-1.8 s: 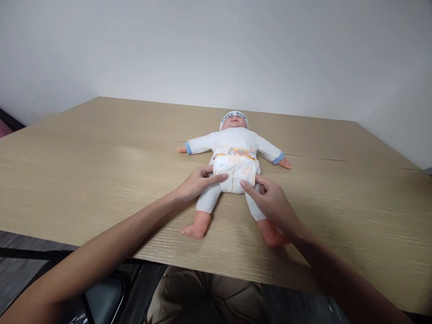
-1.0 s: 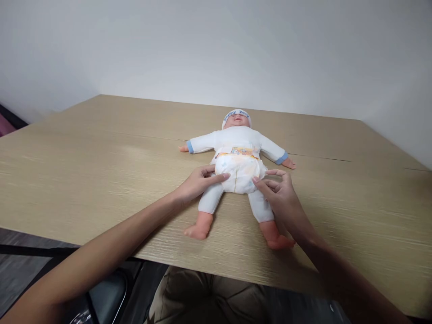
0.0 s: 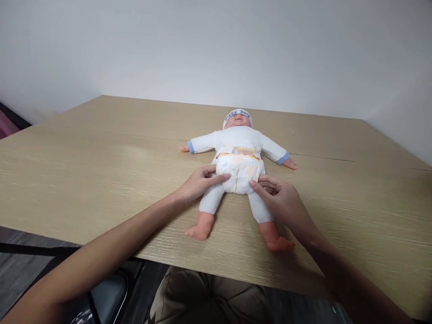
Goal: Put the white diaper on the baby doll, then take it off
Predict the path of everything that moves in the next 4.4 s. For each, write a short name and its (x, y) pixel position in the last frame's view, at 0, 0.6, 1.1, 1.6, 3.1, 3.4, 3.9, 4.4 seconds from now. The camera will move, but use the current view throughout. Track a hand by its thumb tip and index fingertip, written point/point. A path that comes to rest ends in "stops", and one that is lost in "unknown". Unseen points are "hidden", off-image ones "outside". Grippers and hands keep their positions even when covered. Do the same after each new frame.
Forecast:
baby doll in white outfit: (238, 159) (238, 159) (238, 159) (238, 159) outside outside outside outside
white diaper with orange print: (239, 170) (239, 170) (238, 170) (239, 168) (239, 168) outside outside outside
left hand: (232, 174)/(233, 175) (232, 174)/(234, 174) (233, 173)/(234, 171) (210, 169)/(209, 161) outside outside outside outside
right hand: (248, 179)/(252, 188) (247, 179)/(256, 182) (245, 180)/(248, 187) (281, 195)/(276, 184) outside/(218, 307) outside outside outside

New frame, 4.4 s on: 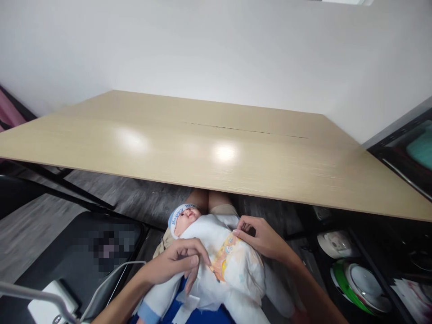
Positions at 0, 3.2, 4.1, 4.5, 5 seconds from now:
white diaper with orange print: (238, 266) (226, 216) stops
left hand: (200, 258)/(208, 267) (271, 313)/(261, 277) (270, 312)/(261, 277) (270, 314)/(262, 278) (235, 295)/(242, 278)

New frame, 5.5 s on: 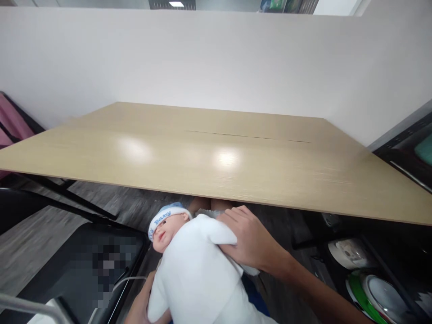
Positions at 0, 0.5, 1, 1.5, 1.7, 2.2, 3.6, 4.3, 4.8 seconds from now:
baby doll in white outfit: (209, 288) (225, 300) (225, 204) (222, 189) (225, 167) (227, 138) (226, 129) stops
white diaper with orange print: (211, 214) (211, 214) (211, 214) (211, 214) hidden hidden (221, 212) (219, 243) (249, 252)
left hand: (172, 279)/(169, 264) (169, 279)/(166, 253) (190, 181)/(190, 171) (192, 168)/(181, 167) (200, 152)/(190, 152) (207, 131)/(197, 130) (220, 226)/(217, 226) (218, 234)/(213, 236) (221, 263)/(209, 244)
right hand: (217, 240)/(216, 234) (244, 235)/(239, 217) (259, 178)/(262, 175) (258, 174)/(260, 174) (253, 157)/(257, 160) (247, 133)/(252, 135) unknown

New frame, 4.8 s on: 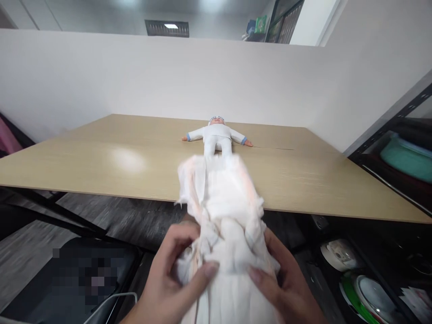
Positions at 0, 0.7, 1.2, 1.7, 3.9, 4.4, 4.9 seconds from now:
baby doll in white outfit: (217, 138) (217, 138) (217, 138) (217, 138) (211, 128) (216, 131) (216, 137)
white diaper with orange print: (224, 236) (216, 214) (215, 202) (215, 201) hidden (214, 146) (214, 146)
left hand: (210, 257)/(199, 241) (214, 222)/(213, 221) (209, 207)/(204, 200) (220, 196)/(219, 185) (227, 126)/(230, 122) (227, 143)/(231, 136) (194, 164)/(208, 160)
right hand: (250, 263)/(242, 228) (233, 218)/(240, 216) (229, 185)/(227, 181) (252, 183)/(252, 183) unknown

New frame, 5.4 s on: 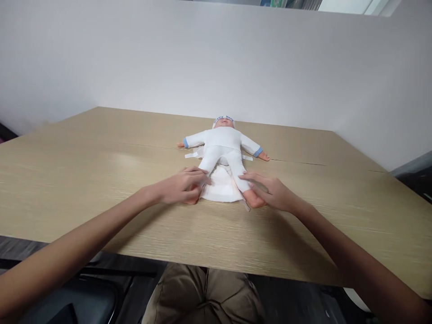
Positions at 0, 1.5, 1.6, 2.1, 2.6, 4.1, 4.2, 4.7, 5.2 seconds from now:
baby doll in white outfit: (223, 151) (222, 162) stops
white diaper with orange print: (222, 179) (224, 165) (224, 166) (224, 171) (225, 171) (216, 168) (215, 167) (219, 165) (219, 166)
left hand: (201, 191)/(210, 187) (213, 143)/(207, 152) (211, 142)/(208, 147) (247, 165)/(242, 160) (246, 172)/(243, 157) (193, 169)/(183, 172) (192, 164)/(181, 170) (219, 150)/(212, 158) (214, 149)/(209, 153)

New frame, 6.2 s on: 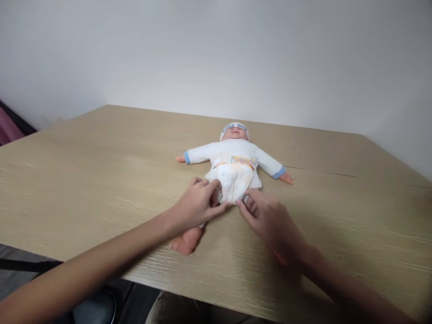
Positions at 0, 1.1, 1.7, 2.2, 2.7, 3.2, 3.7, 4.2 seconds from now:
baby doll in white outfit: (234, 168) (234, 168) (234, 168) (234, 168) (234, 168) (233, 169) (240, 180) hidden
white diaper with orange print: (234, 180) (234, 182) (235, 183) (235, 182) (234, 182) (234, 182) (245, 194) outside
left hand: (233, 204)/(216, 200) (224, 196)/(210, 187) (227, 194)/(224, 193) (224, 189)/(223, 186) (217, 188)/(219, 183) (204, 165)/(201, 153) (210, 162)/(204, 152) outside
right hand: (241, 200)/(248, 207) (242, 199)/(254, 192) (243, 200)/(245, 199) (243, 199)/(243, 200) (251, 203)/(248, 196) (272, 175)/(273, 166) (265, 163)/(263, 154) (349, 322)/(316, 270)

